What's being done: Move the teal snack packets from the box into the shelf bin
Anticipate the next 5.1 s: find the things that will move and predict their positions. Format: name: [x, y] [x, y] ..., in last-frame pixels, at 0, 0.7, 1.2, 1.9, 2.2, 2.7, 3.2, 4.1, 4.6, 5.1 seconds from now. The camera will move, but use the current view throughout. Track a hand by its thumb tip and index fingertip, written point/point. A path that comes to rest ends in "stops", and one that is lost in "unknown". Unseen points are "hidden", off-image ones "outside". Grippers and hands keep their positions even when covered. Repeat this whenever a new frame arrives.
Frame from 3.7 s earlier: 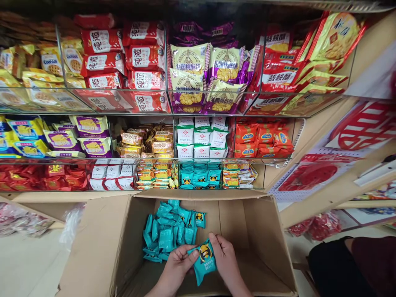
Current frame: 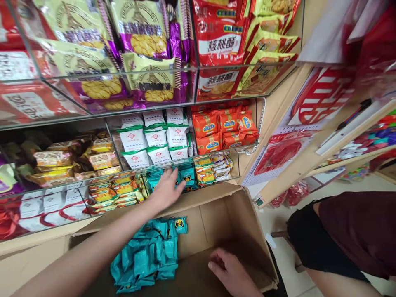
teal snack packet: hidden hidden [172, 270] [197, 254] [196, 261] [193, 245] [175, 244] hidden hidden hidden
left hand: [182, 183]/[180, 175] [165, 269]/[176, 262] [169, 279]/[176, 276] [185, 240]/[186, 241] [187, 246]/[189, 253] [176, 239]/[179, 240] [174, 239]/[176, 222] unknown
right hand: [212, 263]/[211, 264] [211, 266]/[211, 268] [212, 267]/[211, 270] [212, 232]/[211, 245] [206, 235]/[209, 250] [195, 251]/[199, 248] [200, 267]/[198, 257] [215, 261]/[214, 261] stops

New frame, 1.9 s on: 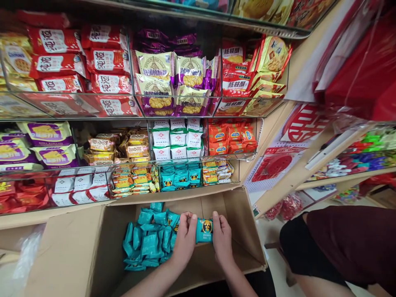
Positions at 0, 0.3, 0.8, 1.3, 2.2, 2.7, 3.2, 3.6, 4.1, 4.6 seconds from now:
teal snack packet: [204, 230] [202, 236] [202, 221] [189, 217] hidden hidden hidden hidden hidden hidden
left hand: [196, 217]/[195, 220] [196, 224]/[196, 231] [189, 215]/[190, 218] [190, 211]/[190, 203] unknown
right hand: [216, 215]/[215, 227] [211, 218]/[213, 231] [204, 225]/[206, 226] [207, 237]/[204, 232] [216, 244]/[214, 245] [216, 241]/[214, 243] [217, 241]/[214, 243] [215, 244]/[213, 246] [214, 246]/[213, 248] [202, 239]/[201, 231]

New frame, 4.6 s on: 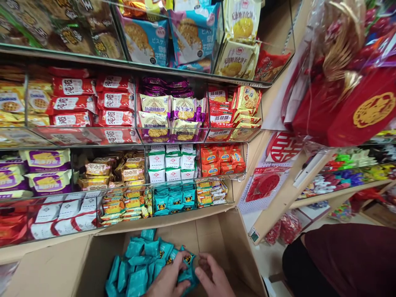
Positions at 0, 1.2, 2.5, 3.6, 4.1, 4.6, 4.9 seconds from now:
teal snack packet: [188, 269] [202, 241] [182, 215] hidden hidden hidden hidden
right hand: [198, 271]/[197, 261] [211, 238]/[206, 242] [211, 265]/[210, 267] [210, 278]/[208, 282] stops

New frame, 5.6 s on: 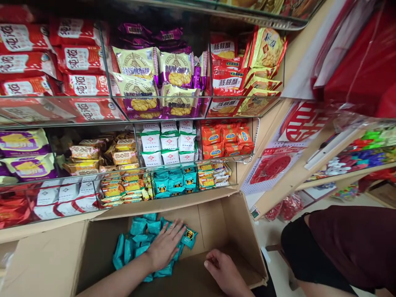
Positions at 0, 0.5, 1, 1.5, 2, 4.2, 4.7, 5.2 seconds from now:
left hand: [175, 247]/[188, 230] [174, 241]/[180, 238] [195, 249]/[190, 245] [189, 235]/[190, 243] [195, 233]/[194, 232] unknown
right hand: [207, 261]/[206, 263] [208, 262]/[205, 263] [201, 242]/[198, 243] [200, 236]/[198, 248] [203, 230]/[199, 238] unknown

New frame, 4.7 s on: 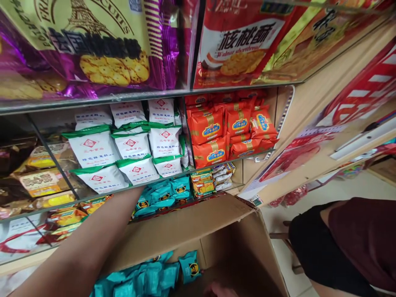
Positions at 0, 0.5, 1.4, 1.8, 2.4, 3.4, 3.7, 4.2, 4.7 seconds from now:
teal snack packet: hidden hidden hidden hidden outside outside outside [112, 255] outside

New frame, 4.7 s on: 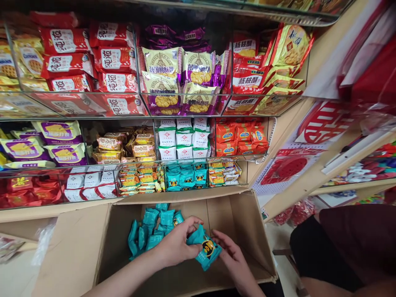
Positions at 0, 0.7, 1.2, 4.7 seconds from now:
teal snack packet: [204, 247] [201, 233] [180, 180] hidden
left hand: [202, 246]/[205, 226] [201, 236]/[201, 230] [180, 184]/[178, 177] [169, 267]/[175, 258]
right hand: [220, 245]/[214, 231] [213, 241]/[210, 243] [211, 252]/[210, 254] [200, 248]/[199, 238]

